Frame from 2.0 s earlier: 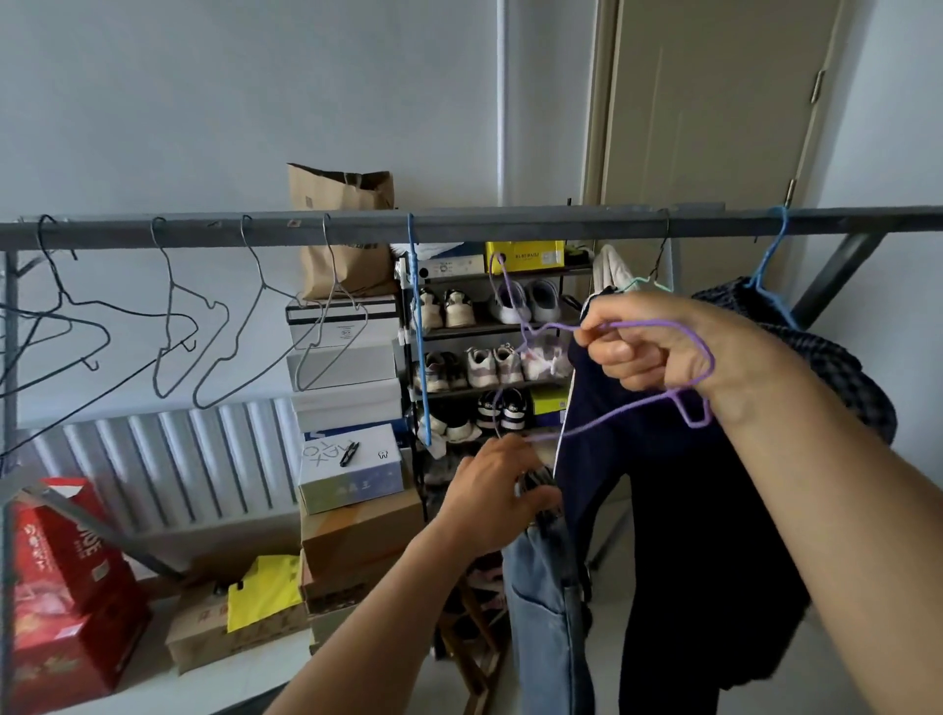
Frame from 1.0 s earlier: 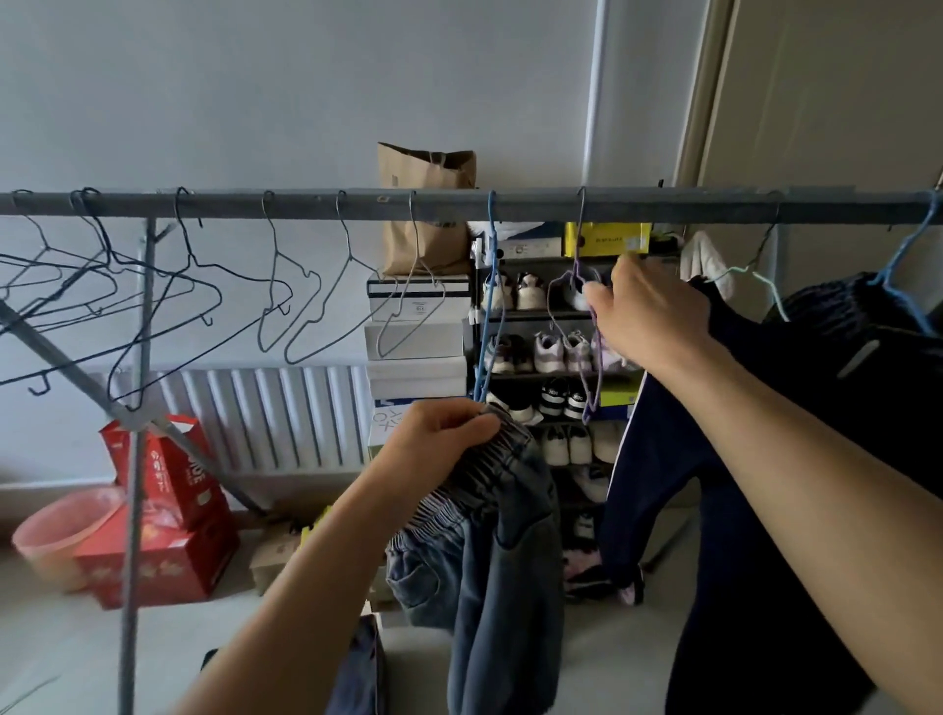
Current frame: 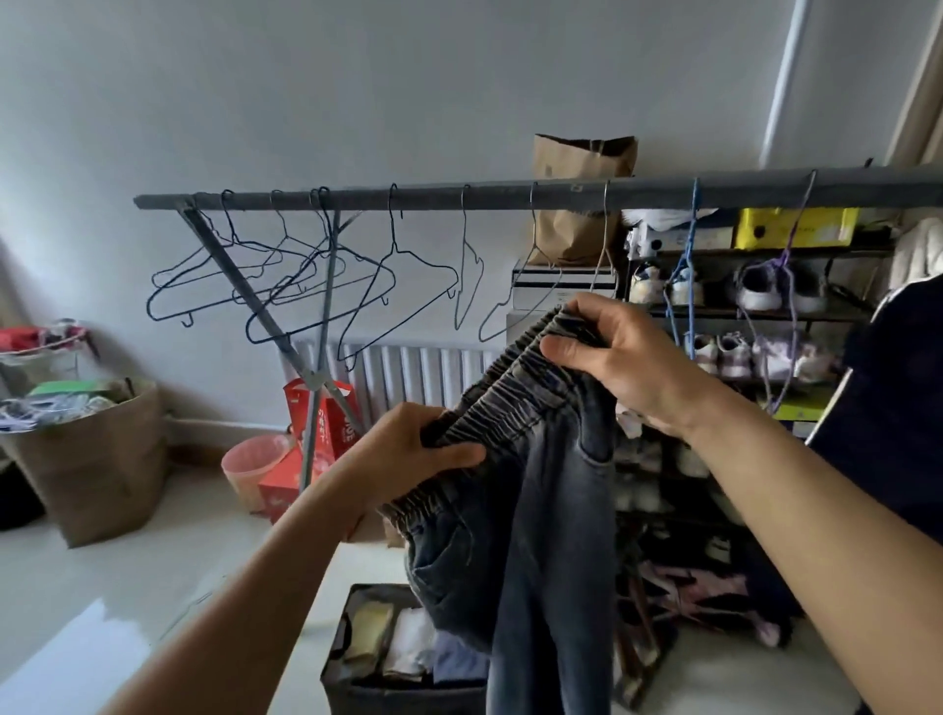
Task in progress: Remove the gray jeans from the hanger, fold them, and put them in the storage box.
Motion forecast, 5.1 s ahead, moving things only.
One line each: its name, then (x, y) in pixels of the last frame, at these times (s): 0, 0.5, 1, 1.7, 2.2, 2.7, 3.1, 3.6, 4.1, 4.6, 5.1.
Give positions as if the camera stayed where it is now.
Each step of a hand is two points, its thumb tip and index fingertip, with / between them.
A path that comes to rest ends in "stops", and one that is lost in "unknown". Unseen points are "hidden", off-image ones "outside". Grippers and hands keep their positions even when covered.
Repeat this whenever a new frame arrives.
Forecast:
gray jeans with cartoon patches: (523, 516) (427, 512) (461, 549) (428, 517) (428, 504) (450, 509) (422, 494) (446, 500) (428, 518) (451, 519) (438, 536)
left hand: (482, 457)/(463, 454) (428, 422)/(396, 425) (401, 409)/(398, 418) (418, 374)/(386, 353) (411, 361)/(418, 363) (342, 474)/(409, 467) (371, 412)/(394, 439) (352, 398)/(379, 417) (385, 417)/(392, 415) (377, 447)/(376, 407) (388, 444)/(388, 393)
right hand: (539, 345)/(547, 343) (508, 406)/(516, 377) (452, 409)/(476, 397) (463, 371)/(468, 362) (468, 444)/(460, 432) (485, 383)/(471, 386) (517, 408)/(471, 416) (484, 417)/(472, 420) (471, 431)/(498, 428) (484, 421)/(484, 385) (495, 471)/(489, 414)

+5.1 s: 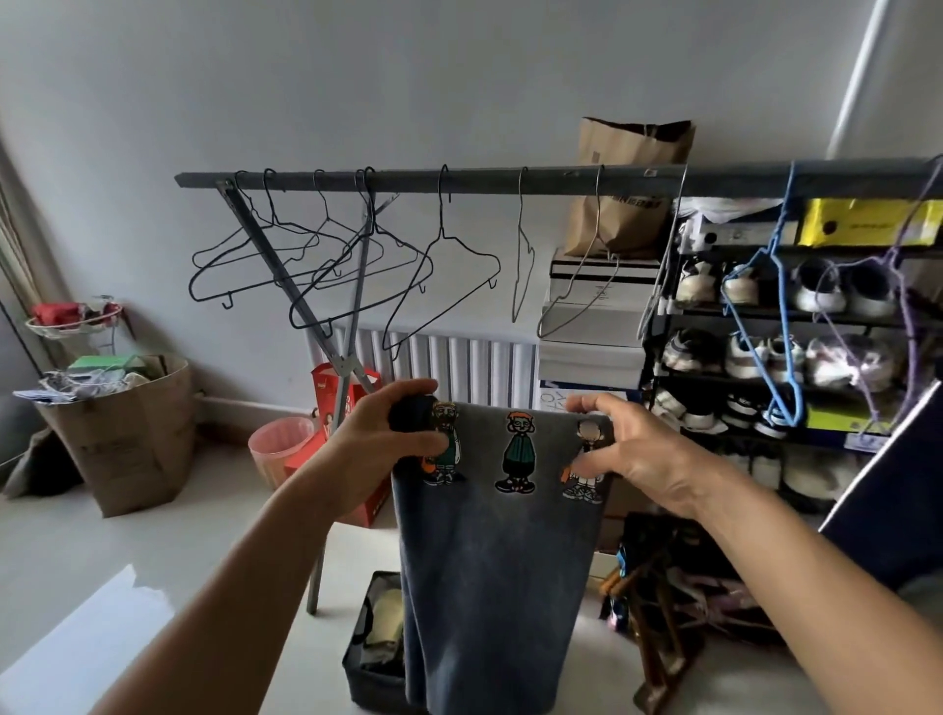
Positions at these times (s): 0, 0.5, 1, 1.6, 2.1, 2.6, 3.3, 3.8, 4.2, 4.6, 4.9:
gray jeans with cartoon patches: (498, 545) (505, 522) (513, 517) (512, 538) (537, 487) (493, 517) (444, 571) (375, 569) (413, 592) (440, 606) (458, 641)
left hand: (446, 444)/(445, 389) (432, 433)/(429, 437) (376, 410)/(451, 429) (467, 442)/(482, 449) (458, 467)/(501, 525) (451, 488)/(486, 493) (395, 503)/(415, 516) (329, 487)/(361, 514) (386, 567)/(393, 585) (415, 589)/(407, 591) (433, 636)/(434, 626)
right hand: (561, 479)/(552, 416) (566, 437)/(573, 439) (573, 322)/(570, 337) (581, 454)/(554, 458) (565, 444)/(525, 454) (522, 508)/(492, 510) (449, 439)/(442, 468) (387, 531)/(391, 525) (437, 560)/(435, 558) (446, 586)/(459, 592) (465, 619)/(474, 632)

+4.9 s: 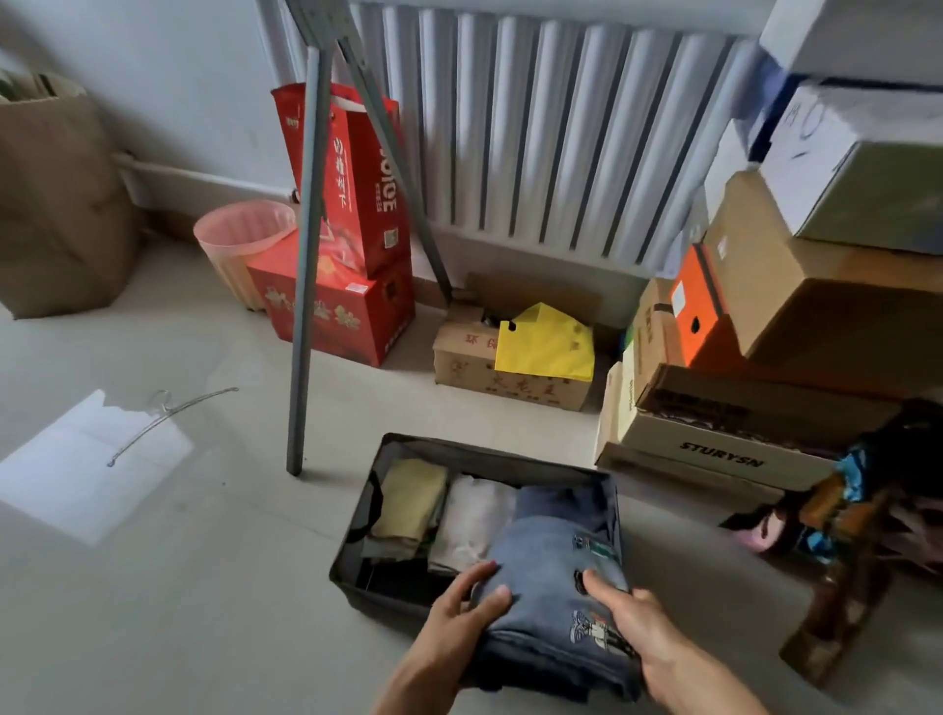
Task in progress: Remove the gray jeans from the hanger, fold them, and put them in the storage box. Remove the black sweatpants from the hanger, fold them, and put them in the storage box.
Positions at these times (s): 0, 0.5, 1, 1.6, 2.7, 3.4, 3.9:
gray jeans with cartoon patches: (554, 601) (496, 525) (476, 520) (474, 510) (498, 559) stops
left hand: (512, 601)/(507, 574) (467, 556)/(471, 516) (452, 536)/(452, 504) (475, 539)/(467, 518) (426, 532)/(456, 455) unknown
right hand: (579, 573)/(589, 590) (524, 542)/(522, 516) (499, 533)/(500, 494) (499, 522)/(494, 496) (518, 516)/(449, 475) unknown

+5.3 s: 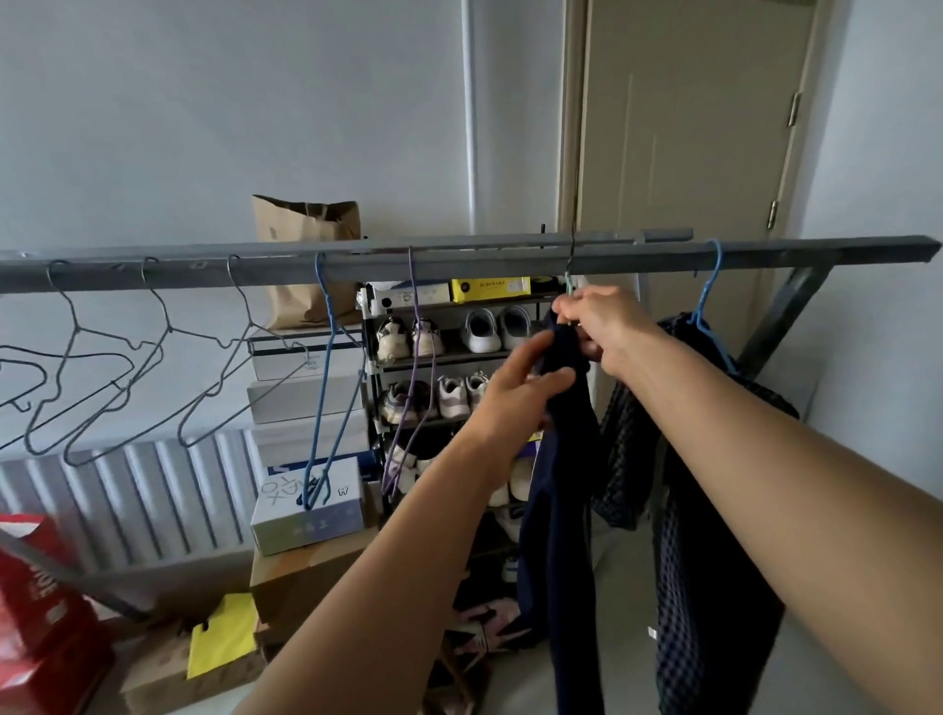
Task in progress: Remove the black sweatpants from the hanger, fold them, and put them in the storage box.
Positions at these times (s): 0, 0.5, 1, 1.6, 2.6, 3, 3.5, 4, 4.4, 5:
black sweatpants with white stripes: (563, 494) (561, 527) (544, 577) (521, 611) (425, 619) (391, 625) (231, 656) (151, 683) (190, 683) outside
mint green hanger: (569, 288) (573, 309) (570, 357) (602, 383) (529, 388) (461, 386) stops
left hand: (565, 373)/(561, 335) (608, 400)/(581, 375) (597, 470)/(570, 447) (530, 549)/(494, 523) (366, 501)/(373, 481) (258, 463)/(264, 443) outside outside outside outside
right hand: (556, 305)/(556, 314) (560, 337)/(559, 341) (559, 361)/(553, 369) (564, 357)/(560, 354) (521, 347)/(506, 360) (313, 436)/(278, 408) (229, 590)/(247, 564) (95, 494)/(109, 476) outside/(50, 503) outside

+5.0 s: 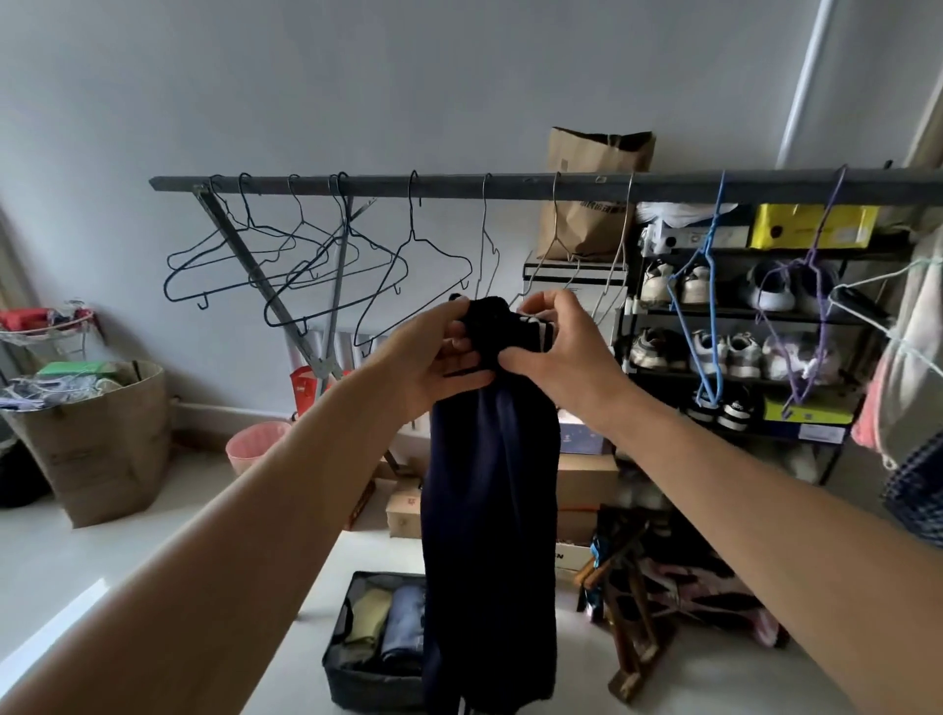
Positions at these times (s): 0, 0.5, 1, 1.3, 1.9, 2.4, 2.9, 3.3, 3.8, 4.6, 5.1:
black sweatpants with white stripes: (491, 509) (508, 467) (572, 399) (599, 370) (445, 441) (339, 548) (336, 544) (389, 525) (364, 520) (382, 553) (377, 512)
left hand: (472, 309)/(478, 332) (492, 274)/(502, 265) (499, 356)/(504, 324) (522, 430)/(524, 432) (387, 517)/(420, 480) (218, 419)/(244, 442) (194, 365)/(262, 367) (289, 416)/(298, 412) (318, 429)/(316, 364) (286, 461)/(292, 398) (302, 389)/(269, 329)
right hand: (499, 349)/(519, 304) (537, 309)/(550, 255) (599, 174)/(597, 155) (633, 95)/(633, 84) (497, 181)/(506, 188) (407, 386)/(376, 426) (391, 371)/(368, 386) (403, 356)/(438, 362) (443, 407)/(458, 326) (434, 419)/(424, 405) (392, 384)/(403, 400)

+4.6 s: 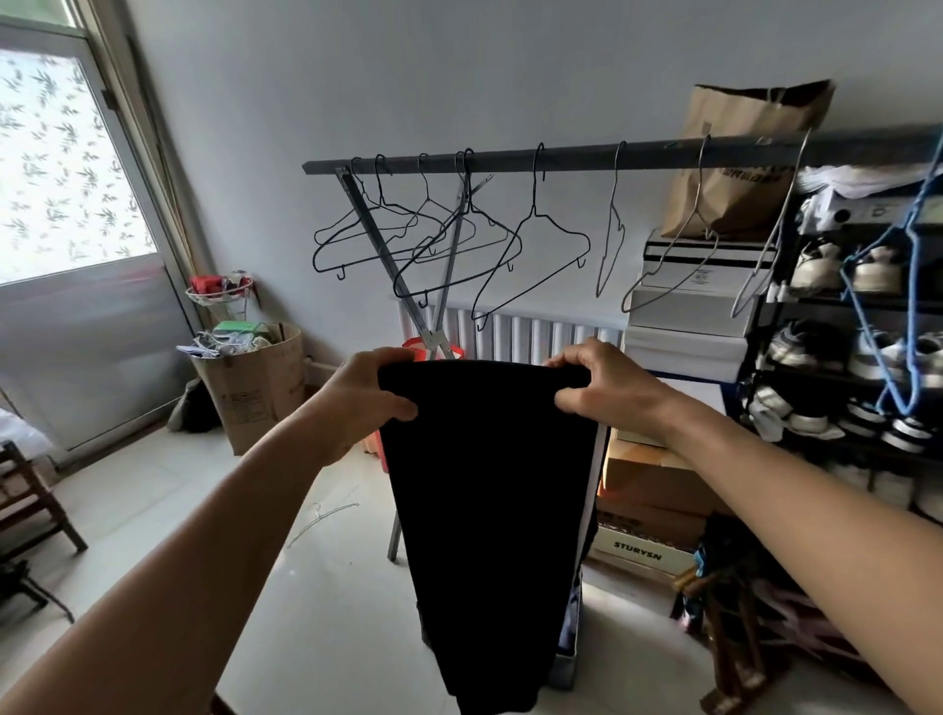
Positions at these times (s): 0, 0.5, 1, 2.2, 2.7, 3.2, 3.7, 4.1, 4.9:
black sweatpants with white stripes: (494, 516) (491, 478) (535, 493) (536, 493) (550, 503) (548, 487) (665, 513) (615, 469) (585, 428)
left hand: (413, 419)/(420, 363) (431, 355)/(405, 299) (488, 402)/(502, 386) (434, 386)/(414, 379) (473, 420)/(469, 381) (471, 407)/(473, 404) (554, 400)/(558, 373) (640, 344)/(646, 320) (527, 395)/(583, 422)
right hand: (551, 396)/(542, 382) (514, 358)/(522, 375) (497, 320)/(493, 335) (596, 371)/(628, 325) (612, 368)/(594, 354) (583, 419)/(594, 384) (683, 407)/(675, 397) (656, 424)/(663, 419) (569, 341)/(559, 356)

